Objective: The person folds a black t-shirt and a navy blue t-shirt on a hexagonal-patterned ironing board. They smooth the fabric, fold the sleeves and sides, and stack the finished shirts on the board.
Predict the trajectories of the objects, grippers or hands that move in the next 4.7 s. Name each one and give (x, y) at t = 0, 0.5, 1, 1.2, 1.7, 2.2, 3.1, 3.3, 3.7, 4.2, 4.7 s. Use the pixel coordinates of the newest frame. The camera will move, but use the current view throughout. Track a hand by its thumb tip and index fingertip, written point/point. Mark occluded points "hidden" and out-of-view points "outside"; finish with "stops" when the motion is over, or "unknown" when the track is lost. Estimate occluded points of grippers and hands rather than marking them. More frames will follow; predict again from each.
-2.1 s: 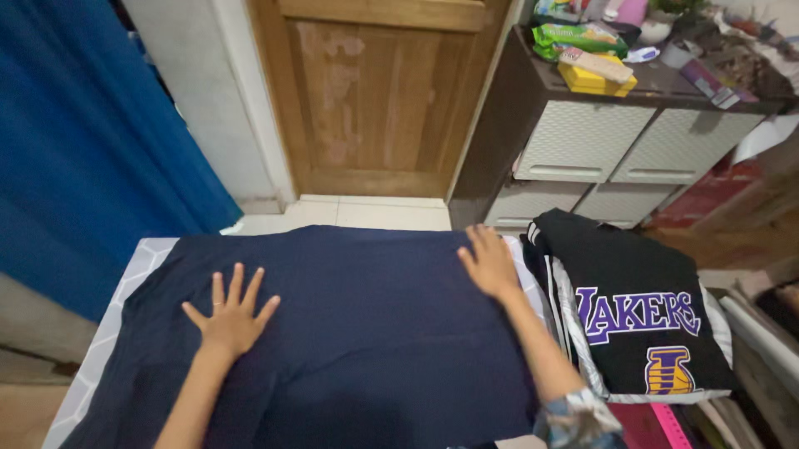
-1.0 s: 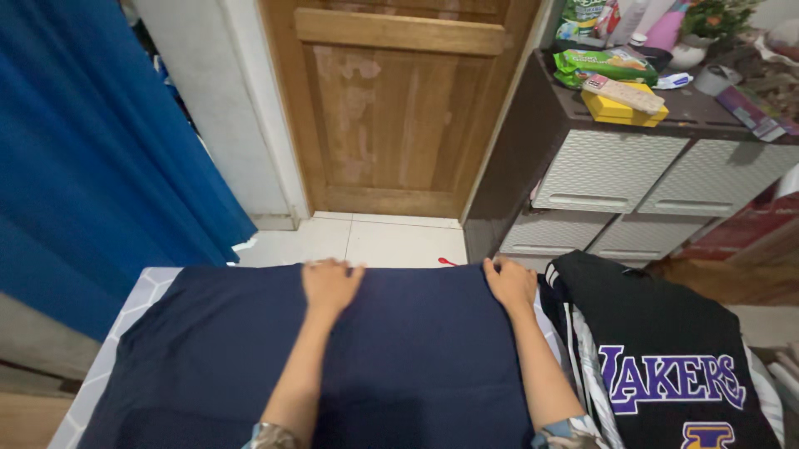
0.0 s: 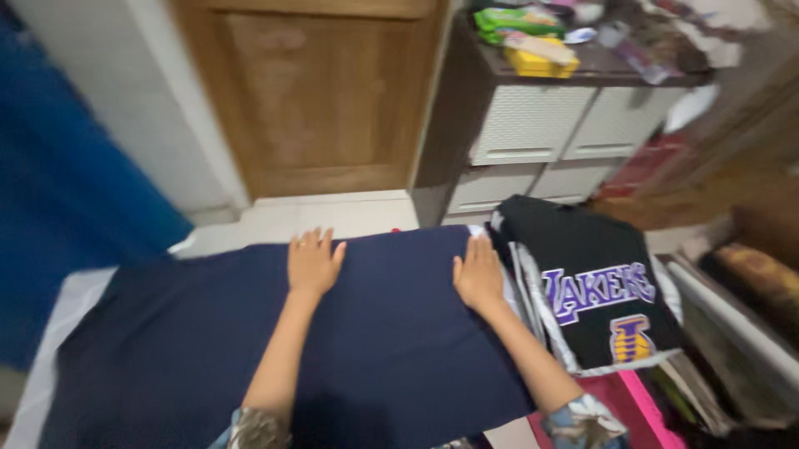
navy blue t-shirt: (300, 355) (295, 349) (267, 344) (273, 333) (273, 338) (261, 351) (286, 353) (291, 345) (302, 334) (310, 313) (310, 330)
left hand: (344, 244)/(328, 226) (152, 317)/(123, 288) (143, 256)/(125, 268) (123, 239)/(121, 250) (92, 294)/(77, 311) (169, 295)/(146, 280) (190, 290)/(165, 264) (178, 262)/(139, 250) (165, 251)/(125, 254) (155, 242)/(146, 253) (93, 265)/(96, 254)
right hand: (456, 257)/(474, 235) (265, 344)/(241, 311) (178, 363)/(152, 314) (179, 361)/(154, 312) (172, 365)/(146, 310) (178, 359)/(167, 284) (203, 304)/(200, 258) (216, 282)/(230, 240) (321, 237)/(353, 245) (420, 220)/(435, 230) (464, 200)/(467, 192)

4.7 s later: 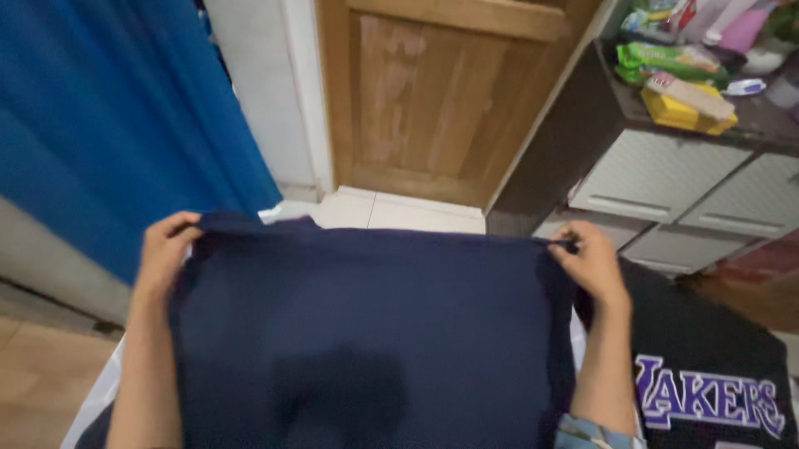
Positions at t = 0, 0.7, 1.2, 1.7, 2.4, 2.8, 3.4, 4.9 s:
navy blue t-shirt: (368, 343) (359, 403) (354, 393) (359, 393) (356, 386) (366, 364) (412, 381) (412, 383)
left hand: (199, 232)/(203, 223) (134, 367)/(129, 370) (187, 292)/(168, 306) (165, 275)/(161, 287) (435, 310)/(439, 291) (526, 319)/(540, 319) (529, 308)/(534, 317) (569, 333)/(549, 330)
right hand: (554, 249)/(560, 241) (617, 435)/(612, 421) (533, 351)/(550, 331) (536, 338)/(549, 340) (545, 402)/(567, 399) (566, 408)/(580, 409) (565, 412)/(572, 410) (568, 425)/(577, 409)

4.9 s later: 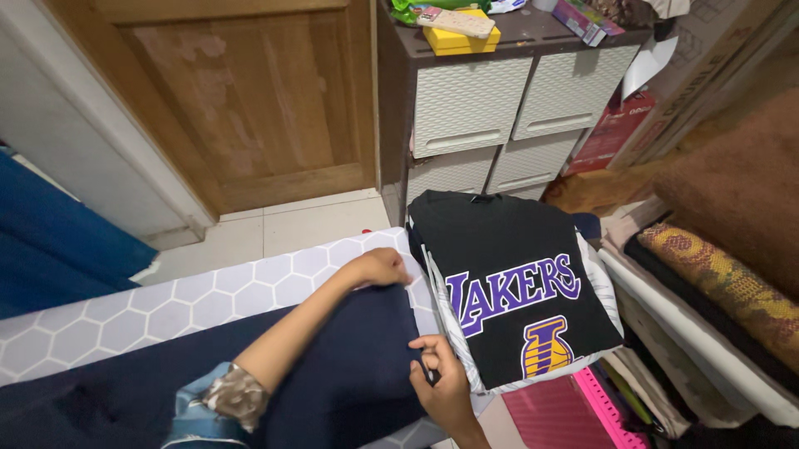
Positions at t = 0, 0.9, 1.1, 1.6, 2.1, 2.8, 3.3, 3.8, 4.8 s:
navy blue t-shirt: (256, 393) (153, 439) (157, 444) (184, 437) (179, 422) (172, 437) (210, 425) (210, 405) (151, 437)
left hand: (414, 279)/(401, 283) outside/(240, 434) (253, 368)/(230, 334) (280, 378)/(226, 337) outside (81, 427)/(45, 403) (23, 401)/outside (4, 414)/outside outside/(338, 397)
right hand: (413, 365)/(415, 347) (347, 334)/(341, 291) (240, 345)/(237, 305) (380, 313)/(399, 274) (195, 351)/(239, 320) (66, 426)/(46, 389) (81, 441)/(71, 385) (191, 378)/(194, 325) (357, 360)/(372, 302)

